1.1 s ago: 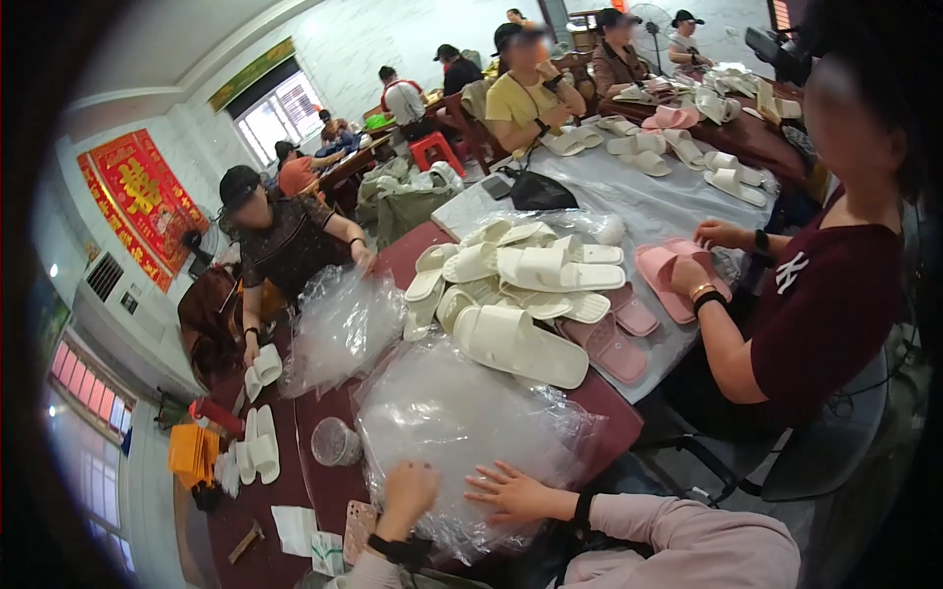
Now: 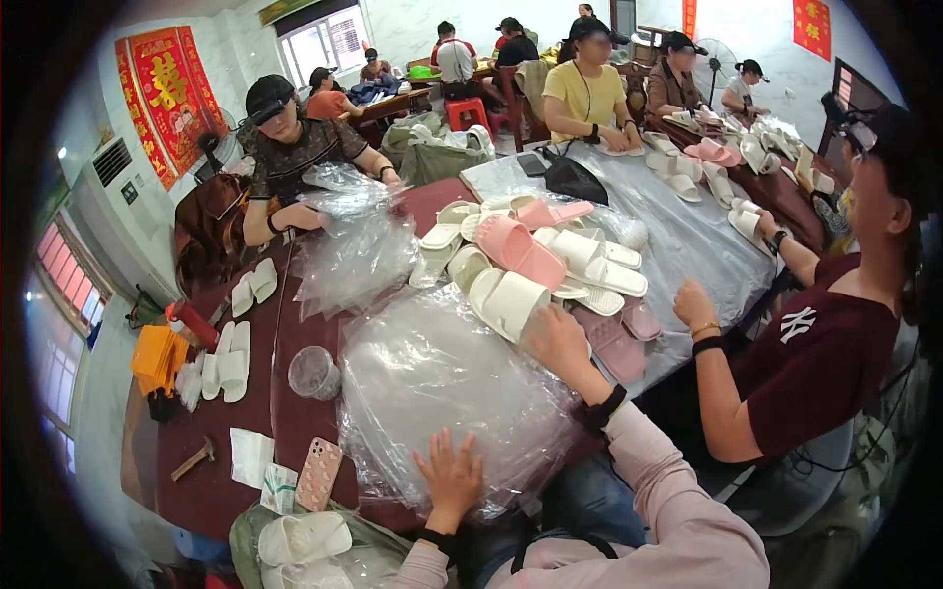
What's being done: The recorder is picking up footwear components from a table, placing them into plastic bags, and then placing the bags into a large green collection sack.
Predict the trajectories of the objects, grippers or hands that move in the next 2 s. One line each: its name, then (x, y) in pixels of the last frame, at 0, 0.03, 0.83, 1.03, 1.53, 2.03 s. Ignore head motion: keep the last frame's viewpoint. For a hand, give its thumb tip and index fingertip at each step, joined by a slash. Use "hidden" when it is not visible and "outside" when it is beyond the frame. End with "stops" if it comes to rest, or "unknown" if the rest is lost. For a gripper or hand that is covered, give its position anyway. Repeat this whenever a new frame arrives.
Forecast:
pair of white slide slippers: (516, 311) (516, 310) (529, 283) (493, 342) (486, 406) (507, 401)
right hand: (529, 338)/(538, 311) (533, 330)/(544, 303) (550, 263)/(545, 242) (509, 318)/(498, 294) (471, 414)/(456, 407) (531, 404)/(503, 398)

